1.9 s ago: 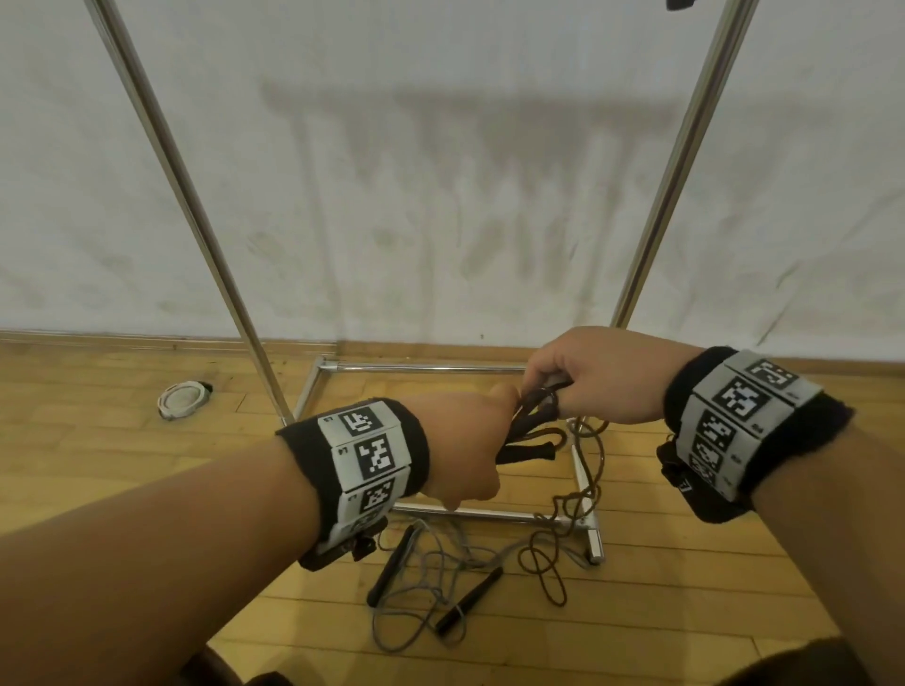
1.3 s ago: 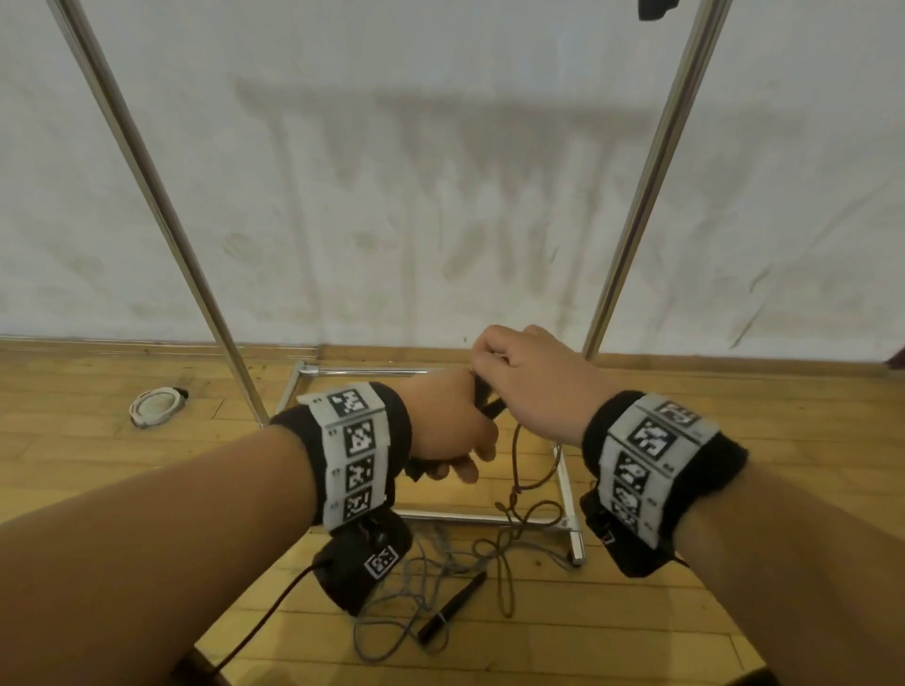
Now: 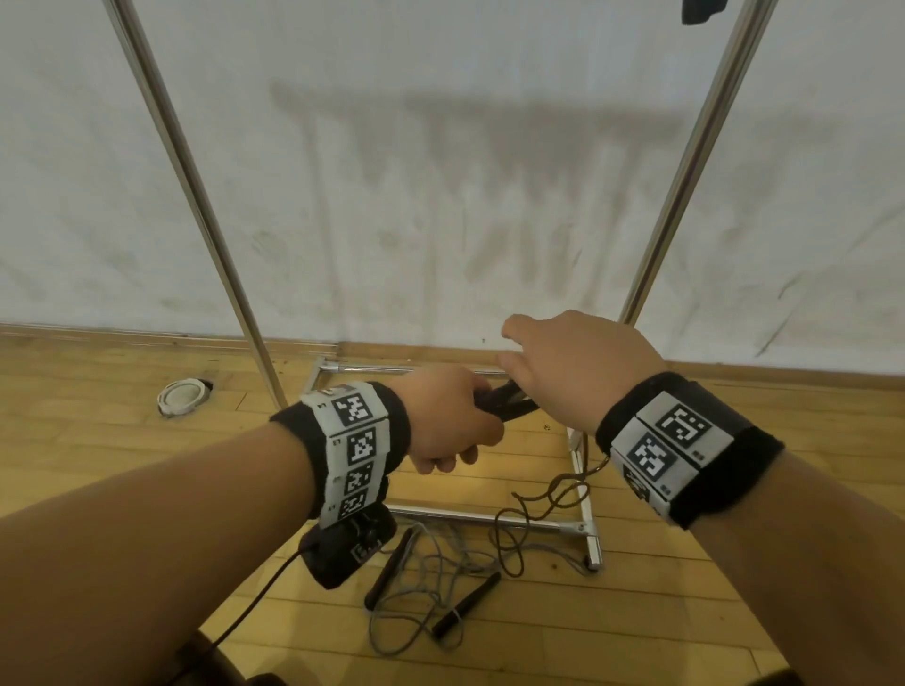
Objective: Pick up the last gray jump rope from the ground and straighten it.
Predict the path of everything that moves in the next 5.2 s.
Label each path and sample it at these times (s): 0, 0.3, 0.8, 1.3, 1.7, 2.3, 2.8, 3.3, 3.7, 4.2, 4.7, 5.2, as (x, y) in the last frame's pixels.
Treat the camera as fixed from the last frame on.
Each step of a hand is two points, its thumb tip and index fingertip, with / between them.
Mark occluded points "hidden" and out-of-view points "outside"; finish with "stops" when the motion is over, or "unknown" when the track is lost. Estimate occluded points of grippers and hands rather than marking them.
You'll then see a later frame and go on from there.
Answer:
black jump rope: (502, 400) (472, 374) (532, 391) (488, 346) (548, 385) (468, 315) (499, 421) (500, 391) (473, 390) (471, 365) (480, 404) (463, 374)
left hand: (495, 428)/(496, 420) (478, 391)/(485, 396) (548, 407)/(548, 416) (492, 364)/(493, 364) (573, 417)/(565, 426) (493, 347)/(486, 339) (495, 433)/(482, 423) (537, 402)/(530, 413) (473, 406)/(452, 420) (529, 333)/(510, 356) (478, 428)/(457, 430) (527, 372)/(513, 385)
right hand: (504, 343)/(520, 350) (483, 367)/(488, 370) (530, 421)/(535, 439) (516, 377)/(521, 405) (537, 420)/(553, 437) (509, 387)/(523, 412) (506, 380)/(525, 398) (498, 408)/(497, 416) (487, 375)/(498, 390) (483, 393)/(491, 428) (487, 376)/(515, 402) (477, 408)/(474, 432)

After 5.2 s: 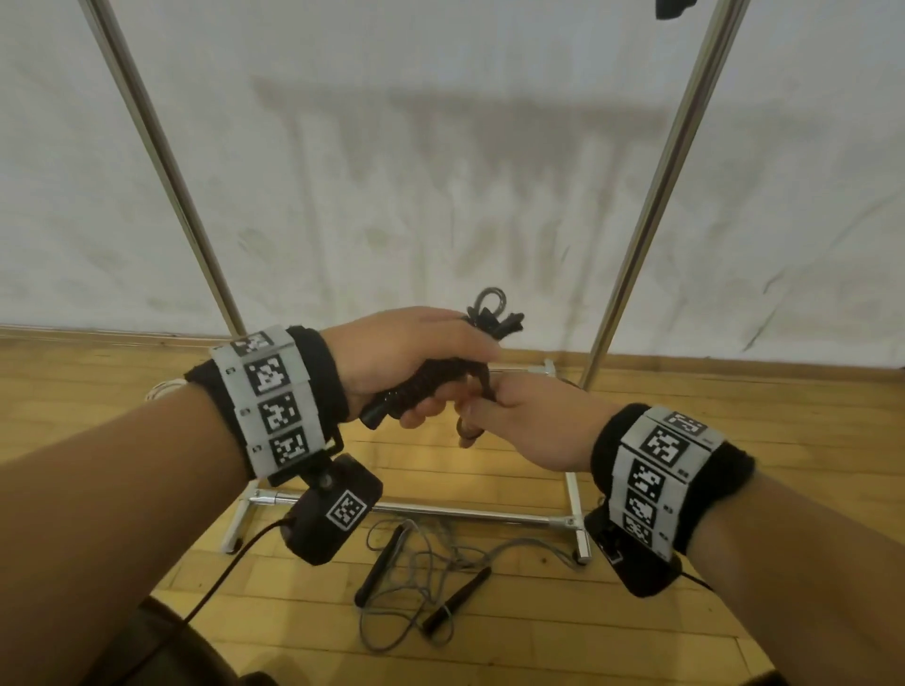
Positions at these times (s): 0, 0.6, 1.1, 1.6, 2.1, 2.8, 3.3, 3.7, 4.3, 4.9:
black jump rope: (444, 368) (418, 326) (415, 358) (417, 378) (471, 411) (476, 384) (461, 383) stops
left hand: (505, 364)/(492, 378) (436, 344)/(431, 347) (449, 396)/(434, 384) (485, 370)/(460, 393) (489, 440)/(472, 436) (491, 407)/(468, 414) (469, 411)/(450, 415) (470, 415)/(444, 424) (478, 435)/(466, 422) (470, 426)/(474, 394)
right hand: (459, 402)/(457, 426) (444, 366)/(457, 386) (418, 421)/(423, 430) (457, 427)/(479, 448) (483, 382)/(482, 386) (516, 377)/(499, 371) (485, 368)/(480, 373) (475, 366)/(467, 369) (474, 361)/(463, 359) (474, 349)/(462, 344)

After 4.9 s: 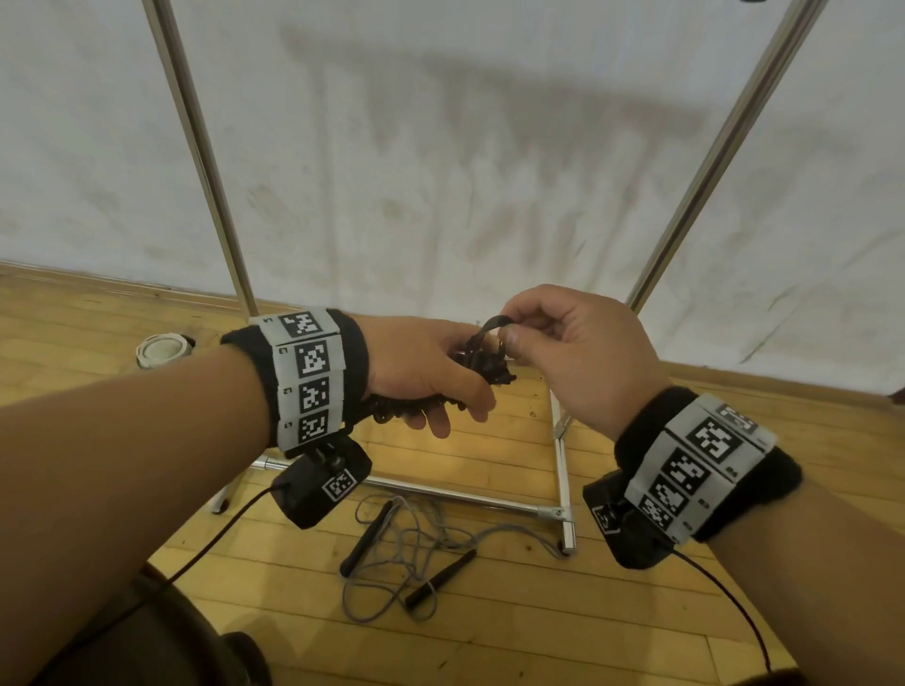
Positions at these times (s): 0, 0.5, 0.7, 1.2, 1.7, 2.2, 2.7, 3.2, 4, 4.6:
black jump rope: (481, 364) (487, 353) (492, 349) (495, 340) (500, 354) (508, 355) (532, 351) (493, 371) (468, 331) (467, 397)
left hand: (493, 407)/(497, 376) (509, 391)/(502, 365) (515, 395)/(507, 368) (521, 376)/(514, 348) (523, 400)/(520, 351) (542, 398)/(536, 344) (572, 387)/(556, 338) (560, 380)/(558, 333) (521, 357)/(498, 314) (532, 369)/(494, 338)
right hand: (506, 330)/(496, 324) (516, 327)/(505, 324) (518, 320)/(505, 313) (519, 320)/(509, 316) (522, 337)/(512, 338) (528, 353)/(532, 349) (558, 353)/(550, 332) (558, 329)/(547, 307) (557, 291)/(545, 276) (550, 283)/(551, 261)

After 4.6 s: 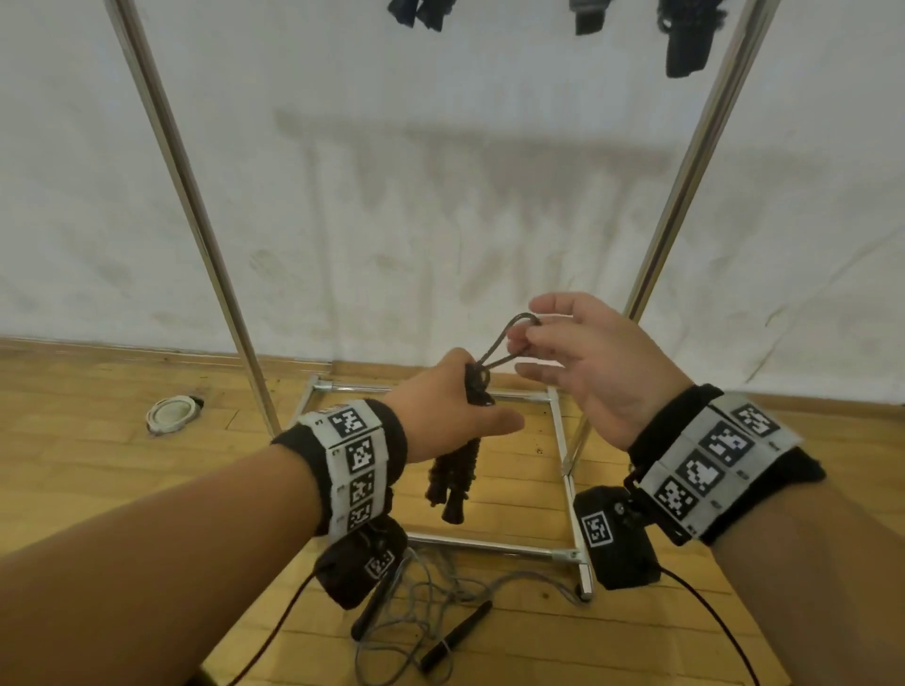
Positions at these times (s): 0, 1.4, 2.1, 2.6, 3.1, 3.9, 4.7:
black jump rope: (460, 446) (366, 19) outside outside outside stops
gray jump rope with black handles: (420, 612) (420, 612) (420, 612) (420, 612) (420, 612) (416, 611) (422, 557)
left hand: (520, 414)/(482, 385) outside outside outside (387, 333)/(386, 341) (395, 569)/(389, 573) (413, 503)/(416, 507)
right hand: (528, 332)/(528, 310) outside outside outside (401, 300)/(406, 315) (485, 540)/(489, 553) (432, 490)/(425, 477)

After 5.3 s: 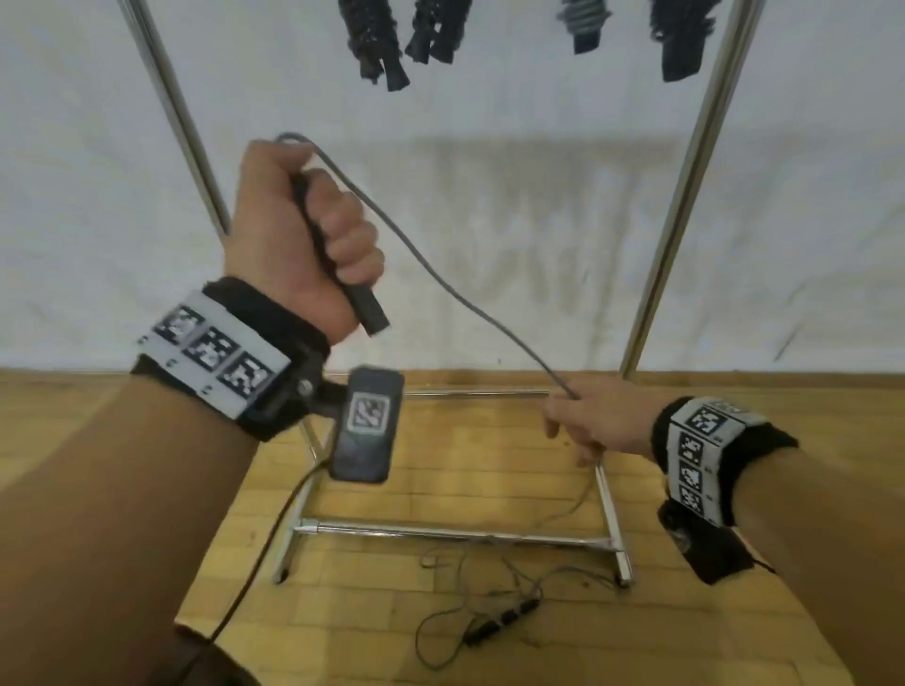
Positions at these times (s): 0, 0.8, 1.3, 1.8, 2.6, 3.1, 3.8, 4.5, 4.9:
gray jump rope with black handles: (488, 347) (514, 347) (542, 440) (488, 370) (515, 405) (516, 406) (471, 375) (535, 441) (470, 435)
left hand: (312, 160)/(294, 211) (433, 268)/(416, 293) (514, 384)/(531, 359) (401, 292)/(400, 312) (461, 305)/(454, 328) (464, 335)/(459, 357) (358, 296)/(362, 317) (496, 339)/(482, 363) (382, 327)/(381, 352)
right hand: (549, 407)/(556, 435) (555, 379)/(574, 414) (543, 414)/(547, 435) (588, 416)/(606, 442) (576, 404)/(590, 435) (586, 430)/(573, 409) (612, 458)/(637, 485) (550, 384)/(558, 414) (611, 441)/(641, 471)

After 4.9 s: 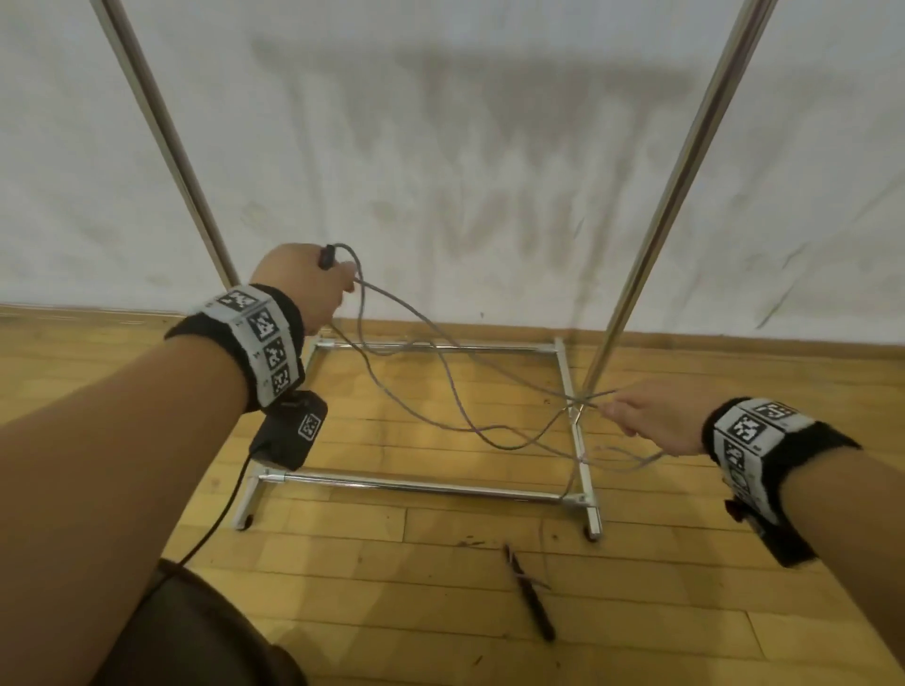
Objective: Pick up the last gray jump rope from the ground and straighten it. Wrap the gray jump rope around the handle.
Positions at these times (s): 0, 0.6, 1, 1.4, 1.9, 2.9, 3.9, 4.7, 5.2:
gray jump rope with black handles: (445, 382) (483, 399) (408, 403) (502, 427) (423, 406) (455, 402) (494, 434) (493, 262) (519, 325)
left hand: (352, 260)/(351, 289) (467, 263)/(457, 287) (365, 307)/(355, 292) (524, 349)/(529, 346) (361, 286)/(346, 306) (461, 272)/(450, 295) (521, 372)/(522, 354) (390, 219)/(388, 223) (523, 269)/(529, 267)
right hand: (599, 397)/(627, 429) (550, 324)/(561, 361) (601, 396)/(625, 431) (525, 363)/(530, 386) (618, 395)/(642, 428) (561, 377)/(561, 392) (531, 326)/(544, 333) (653, 370)/(663, 353) (504, 334)/(485, 339)

